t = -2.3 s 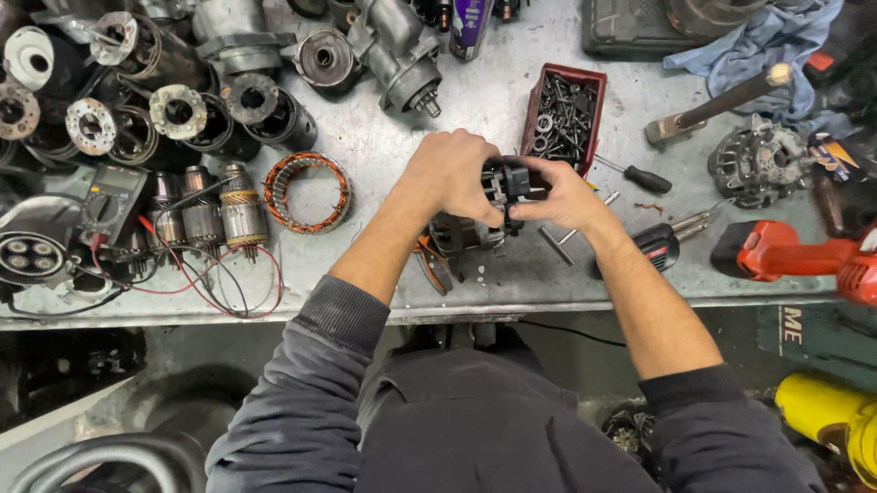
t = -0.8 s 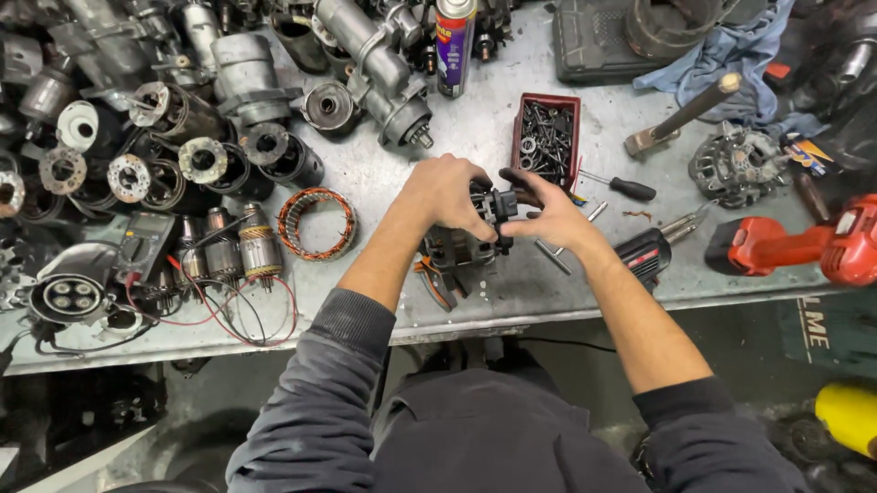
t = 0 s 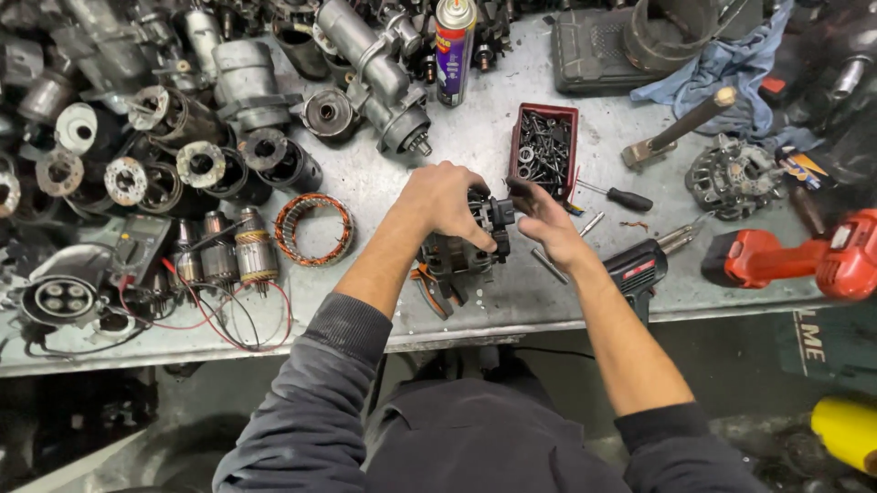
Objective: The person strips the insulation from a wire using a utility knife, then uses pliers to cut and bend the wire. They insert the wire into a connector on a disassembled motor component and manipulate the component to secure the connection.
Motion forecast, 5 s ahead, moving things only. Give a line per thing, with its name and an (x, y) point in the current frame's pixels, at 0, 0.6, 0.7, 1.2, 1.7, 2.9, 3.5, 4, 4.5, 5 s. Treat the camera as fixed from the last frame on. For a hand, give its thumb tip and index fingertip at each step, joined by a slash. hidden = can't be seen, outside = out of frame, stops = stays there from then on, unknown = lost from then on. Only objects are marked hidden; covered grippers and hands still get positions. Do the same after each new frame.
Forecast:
left hand: (486, 250)/(477, 197) (512, 224)/(482, 196) (513, 219)/(482, 197) (515, 193)/(479, 196) (520, 198)/(481, 200) (519, 200)/(480, 204) (519, 198)/(483, 200) (515, 202)/(481, 199) stops
right hand: (515, 236)/(514, 182) (498, 243)/(507, 185) (497, 243)/(507, 186) (487, 287)/(519, 240) (459, 293)/(505, 244) (483, 268)/(536, 215) (507, 246)/(512, 206) (506, 247)/(519, 208) (510, 243)/(532, 200) (506, 245)/(537, 202)

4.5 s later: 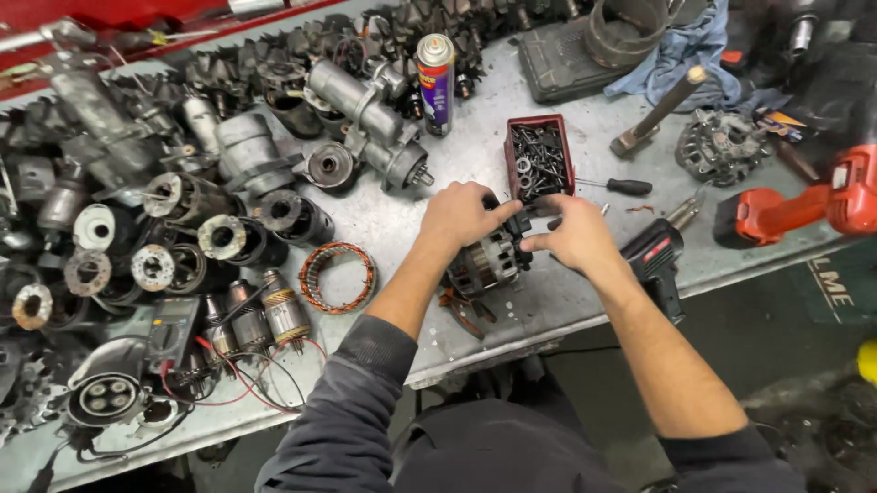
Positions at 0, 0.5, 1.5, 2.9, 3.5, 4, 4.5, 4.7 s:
right hand: (525, 249)/(535, 205) (522, 251)/(540, 206) (538, 291)/(526, 247) (528, 247)/(551, 212) (524, 248)/(545, 207) (529, 248)/(544, 214) (527, 251)/(548, 210) (526, 253)/(550, 226)

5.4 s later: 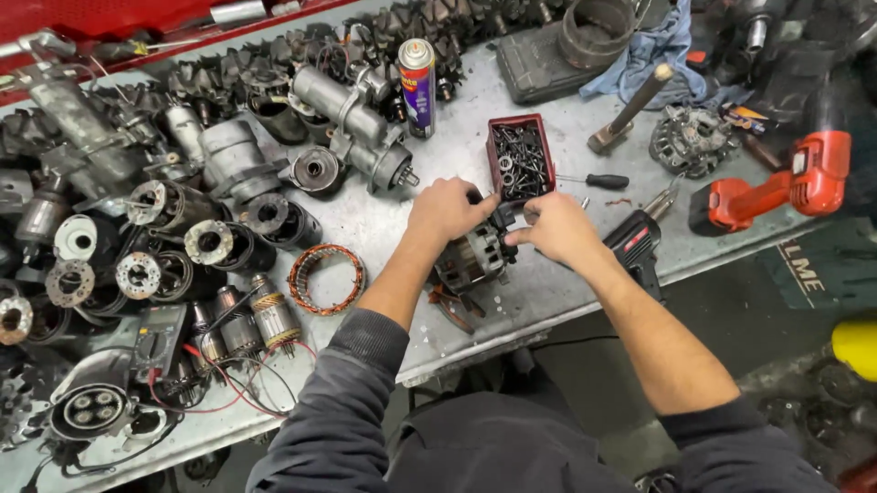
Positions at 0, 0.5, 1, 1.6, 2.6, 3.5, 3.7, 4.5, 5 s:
left hand: (497, 199)/(475, 203) (494, 204)/(475, 203) (488, 198)/(474, 200) (490, 197)/(474, 203) (505, 229)/(477, 206) (503, 246)/(481, 208) (509, 247)/(481, 208) (494, 252)/(481, 203) (491, 249)/(479, 210)
right hand: (507, 242)/(535, 228) (520, 246)/(537, 229) (510, 275)/(511, 237) (499, 301)/(505, 244) (507, 288)/(510, 239) (510, 281)/(526, 233) (548, 247)/(565, 218) (513, 249)/(512, 216) (505, 240)/(513, 215)

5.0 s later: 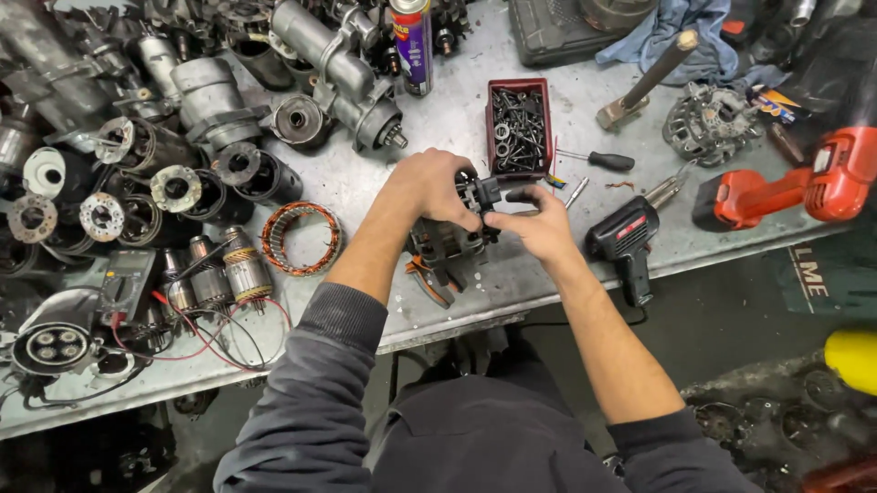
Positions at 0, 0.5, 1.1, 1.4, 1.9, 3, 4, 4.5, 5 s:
alternator with black connector: (452, 225) (454, 226) (474, 228) (505, 215) (478, 235) (486, 230) stops
left hand: (470, 228)/(464, 185) (477, 229)/(442, 170) (489, 236)/(442, 190) (502, 257)/(466, 187) (477, 287)/(434, 216) (483, 278)/(446, 200) stops
right hand: (490, 219)/(502, 193) (508, 237)/(492, 247) (528, 223)/(481, 229) (569, 226)/(530, 224) (534, 260)/(531, 236) (491, 284)/(540, 199) (486, 279)/(537, 198) stops

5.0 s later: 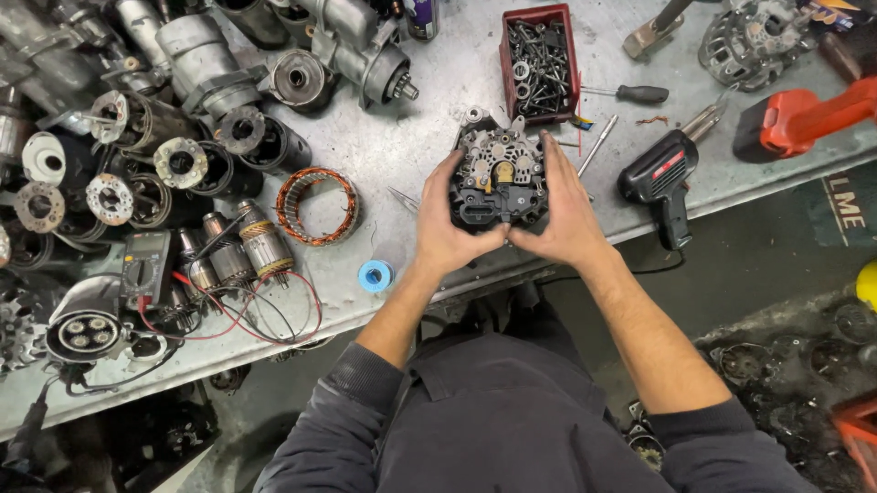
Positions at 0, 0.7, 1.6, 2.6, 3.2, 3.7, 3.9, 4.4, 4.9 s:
left hand: (502, 228)/(455, 153) (502, 226)/(459, 153) (502, 227)/(485, 173) stops
right hand: (509, 230)/(552, 134) (510, 229)/(547, 137) (510, 233)/(534, 141) (510, 231)/(533, 141) (512, 228)/(549, 134) (510, 229)/(544, 134) (512, 229)/(546, 132) (511, 229)/(550, 131) (509, 232)/(551, 149)

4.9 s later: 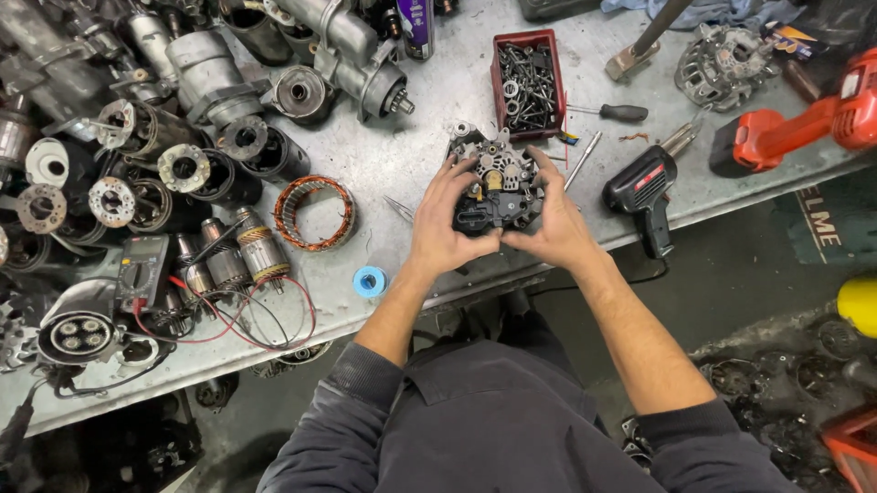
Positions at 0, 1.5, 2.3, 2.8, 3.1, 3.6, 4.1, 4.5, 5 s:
left hand: (494, 232)/(476, 179) (499, 229)/(477, 176) (498, 230)/(477, 176) (499, 230)/(475, 178) (495, 231)/(474, 177) (454, 213)/(429, 137) (466, 189)/(437, 140) (496, 193)/(457, 141) (495, 200)/(456, 149)
right hand: (501, 239)/(541, 160) (503, 231)/(527, 155) (503, 232)/(527, 156) (501, 233)/(527, 155) (502, 234)/(526, 157) (491, 265)/(530, 183) (511, 259)/(556, 196) (519, 241)/(551, 190) (518, 246)/(547, 192)

